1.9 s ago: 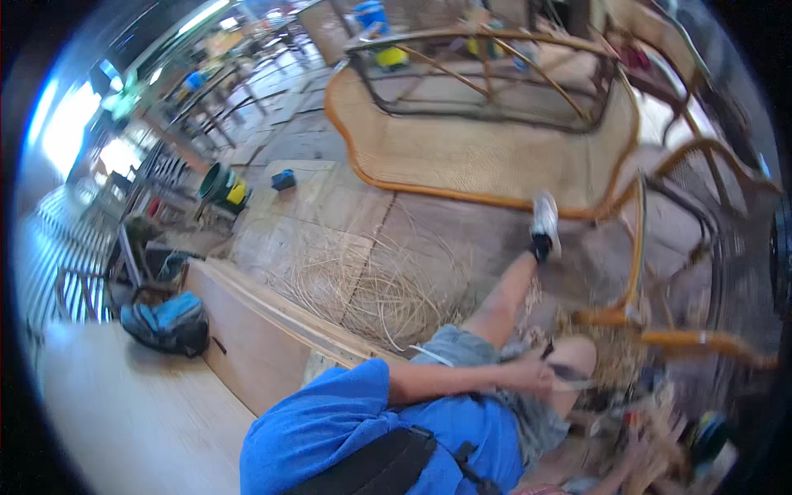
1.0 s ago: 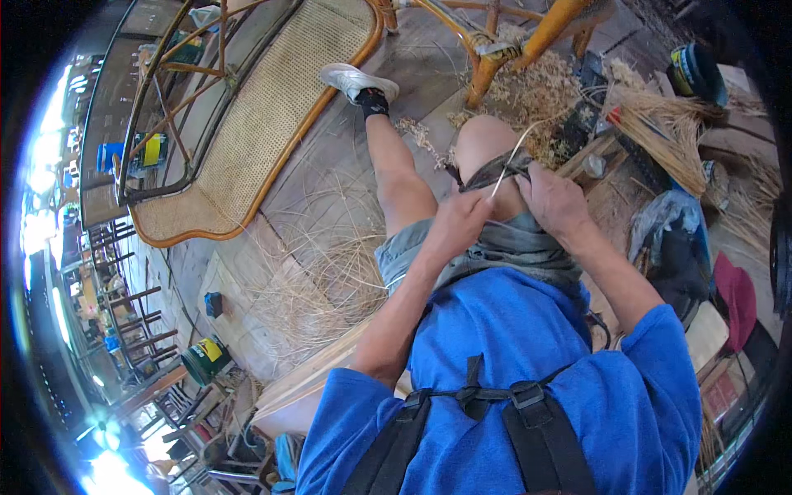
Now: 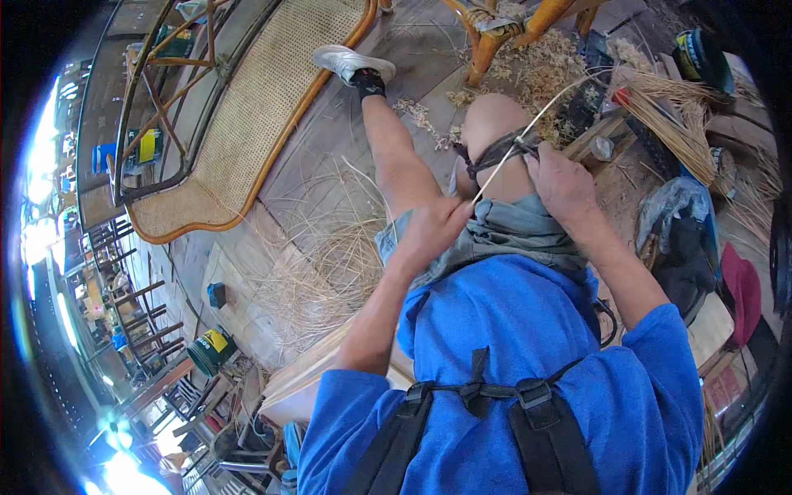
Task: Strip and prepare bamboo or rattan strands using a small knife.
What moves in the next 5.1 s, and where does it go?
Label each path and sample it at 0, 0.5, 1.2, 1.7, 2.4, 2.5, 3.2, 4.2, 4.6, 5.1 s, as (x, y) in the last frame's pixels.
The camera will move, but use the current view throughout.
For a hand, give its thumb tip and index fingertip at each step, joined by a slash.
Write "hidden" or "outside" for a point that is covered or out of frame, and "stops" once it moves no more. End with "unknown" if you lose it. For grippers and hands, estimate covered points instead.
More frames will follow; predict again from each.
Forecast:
small dark-handled knife: (530, 148) (578, 138) (537, 151) (527, 150) (528, 143) (527, 140) (513, 239) (516, 231) (545, 193) (481, 245)
long thin rattan strand: (501, 165) (421, 260) (487, 206) (476, 207) (448, 249) (422, 290) (471, 198) (469, 209) (462, 224) (440, 219)
left hand: (471, 207)/(456, 218) (369, 322)/(379, 337) (444, 269)/(432, 281) (448, 200)/(438, 212) (382, 347)/(375, 358) (374, 348)/(379, 357) (465, 215)/(466, 212) (460, 230)/(461, 226) (436, 280)/(442, 278) (432, 251)/(433, 247)
right hand: (529, 158)/(545, 161) (565, 135)/(564, 146) (533, 157)/(552, 160) (524, 157)/(542, 158) (527, 149)/(540, 150) (527, 146)/(534, 147) (492, 222)/(487, 217) (479, 203)/(476, 199) (513, 152)/(506, 149) (448, 232)/(446, 225)

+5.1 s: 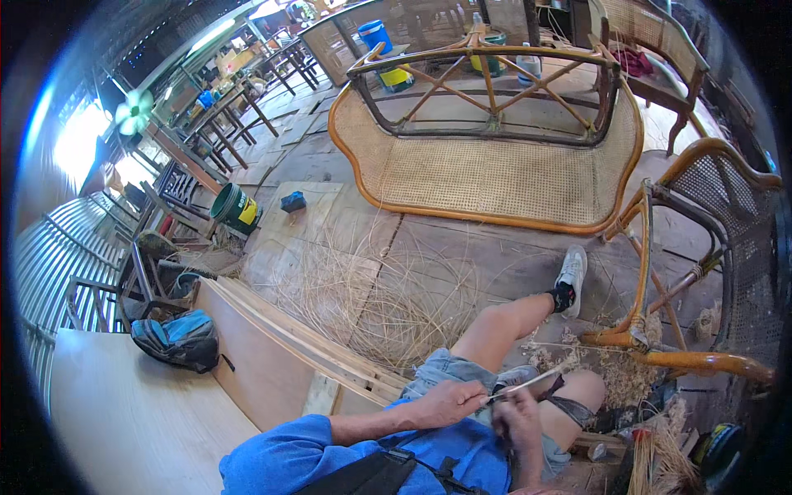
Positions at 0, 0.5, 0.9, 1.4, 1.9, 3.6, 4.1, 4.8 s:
small dark-handled knife: (502, 427) (505, 427) (546, 423) (509, 419) (512, 425) (513, 421) (519, 416) (519, 425)
long thin rattan strand: (505, 392) (495, 398) (492, 401) (524, 378) (495, 397) (496, 392) (472, 391) (533, 389)
left hand: (482, 401)/(481, 399) (470, 407)/(469, 405) (419, 413)/(415, 414) (509, 386)/(504, 383) (465, 407)/(465, 404) (461, 403)/(460, 401) (409, 388)/(401, 383) (513, 401)/(498, 398)
right hand: (499, 403)/(501, 398) (506, 402)/(502, 395) (560, 393)/(550, 386) (511, 387)/(510, 385) (525, 390)/(518, 388) (519, 389)/(514, 389) (524, 381)/(521, 384) (525, 394)/(520, 395)

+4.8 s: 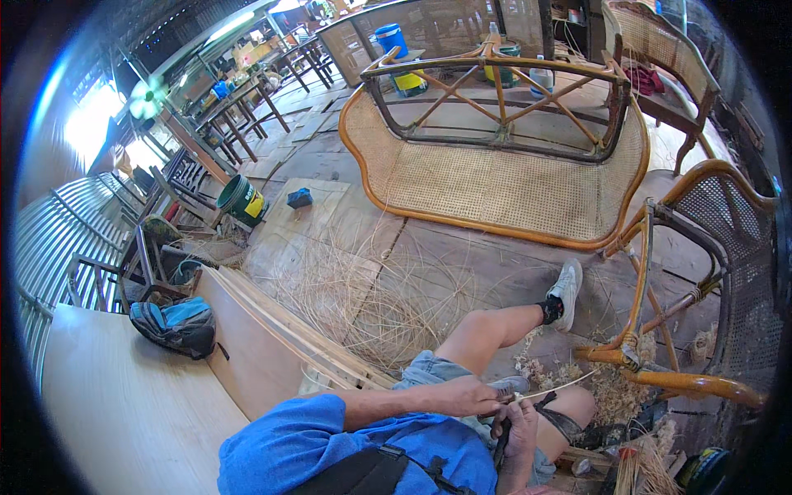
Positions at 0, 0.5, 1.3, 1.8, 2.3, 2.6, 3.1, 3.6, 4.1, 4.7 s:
small dark-handled knife: (504, 433) (514, 436) (511, 437) (536, 431) (575, 494) (581, 461) (556, 422) (545, 420) (567, 422) (550, 422)
long thin rattan strand: (520, 398) (467, 406) (517, 401) (497, 409) (533, 418) (547, 412) (525, 417) (548, 408) (458, 423) (509, 422)
left hand: (499, 409)/(484, 406) (406, 412)/(391, 408) (500, 411)/(486, 408) (470, 413)/(456, 412) (511, 422)/(500, 418) (523, 419)/(511, 417) (493, 422)/(477, 420) (528, 415)/(512, 415) (369, 415)/(349, 419) (482, 424)/(469, 423)
right hand: (512, 403)/(507, 404) (527, 401)/(521, 402) (522, 401)/(519, 403) (553, 403)/(545, 405) (595, 465)/(588, 464) (581, 456)/(578, 457) (553, 425)/(557, 432) (540, 422)/(549, 427) (563, 424)/(566, 425) (543, 424)/(552, 431)

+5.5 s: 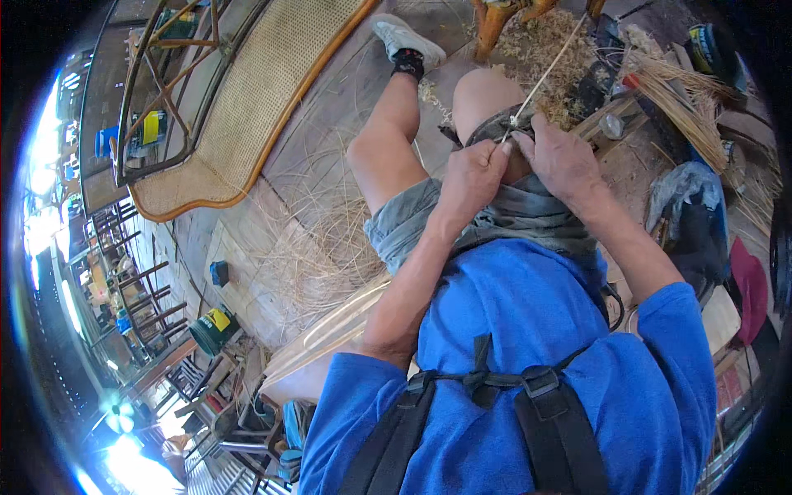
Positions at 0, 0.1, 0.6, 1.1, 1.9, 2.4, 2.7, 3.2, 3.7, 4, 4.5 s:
small dark-handled knife: (523, 127) (523, 123) (554, 106) (531, 128) (530, 241) (521, 246) (532, 236) (598, 192) (588, 199) (525, 209) (501, 223)
long thin rattan strand: (510, 130) (505, 144) (501, 150) (478, 216) (484, 191) (490, 199) (470, 246) (419, 238) (479, 187) (478, 185) (472, 175)
left hand: (505, 149)/(493, 167) (501, 166)/(490, 185) (480, 189)/(478, 208) (440, 290)/(423, 306) (465, 228)/(465, 234) (471, 238)/(464, 255) (433, 314)/(424, 325) (406, 290)/(407, 295) (465, 229)/(465, 235) (463, 220)/(466, 230) (455, 220)/(456, 225)
right hand: (520, 137)/(540, 132) (521, 133)/(539, 128) (555, 112)/(563, 114) (529, 137)/(547, 134) (495, 211)/(484, 204) (487, 221)/(485, 216) (498, 208)/(498, 208) (573, 154)/(561, 138) (552, 158)/(541, 143) (496, 181)/(489, 172) (467, 213)/(463, 204)

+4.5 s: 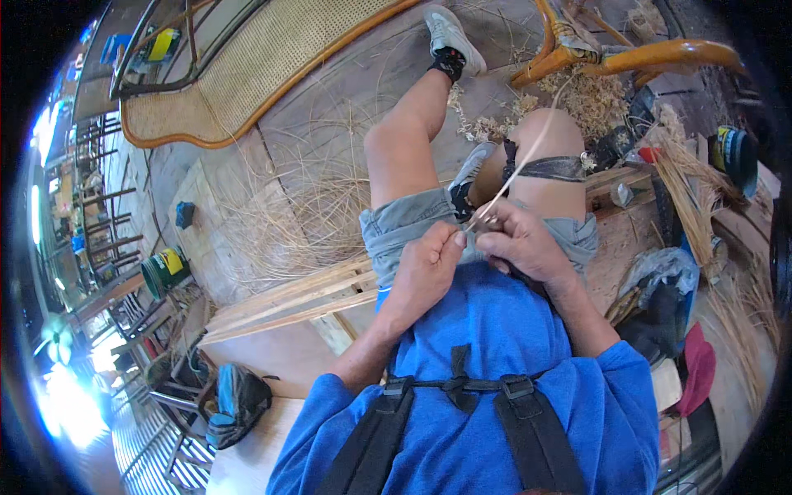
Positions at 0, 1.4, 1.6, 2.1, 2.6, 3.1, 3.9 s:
small dark-handled knife: (507, 257) (511, 257) (533, 243) (508, 261) (507, 261) (547, 237) (523, 270)
long thin rattan strand: (493, 202) (508, 197) (486, 214) (469, 203) (480, 216) (450, 251) (514, 190)
left hand: (461, 240)/(458, 242) (477, 231)/(477, 224) (448, 252)/(449, 248) (441, 242)/(442, 243) (448, 255)/(448, 255) (381, 306)/(382, 302) (440, 226)/(443, 215)
right hand: (479, 239)/(475, 227) (496, 228)/(488, 220) (515, 204)/(504, 202) (490, 233)/(481, 216) (486, 231)/(476, 228) (534, 200)/(525, 203) (500, 232)/(480, 227)

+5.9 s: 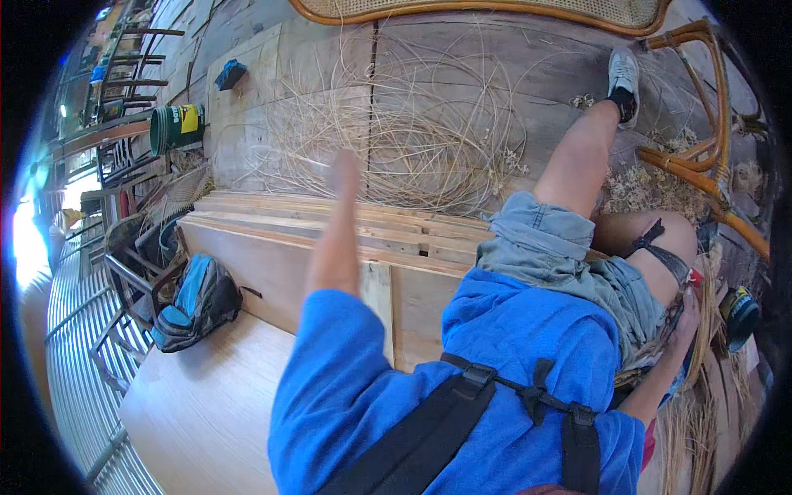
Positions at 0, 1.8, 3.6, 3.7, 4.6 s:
left hand: (347, 161)/(343, 157) (161, 237)/(162, 243) (588, 142)/(577, 131) (589, 142)/(578, 131) (665, 229)/(658, 216)
right hand: (689, 290)/(687, 285) (691, 237)/(684, 229) (537, 61)/(539, 62) (538, 60)/(541, 62) (698, 245)/(695, 243)

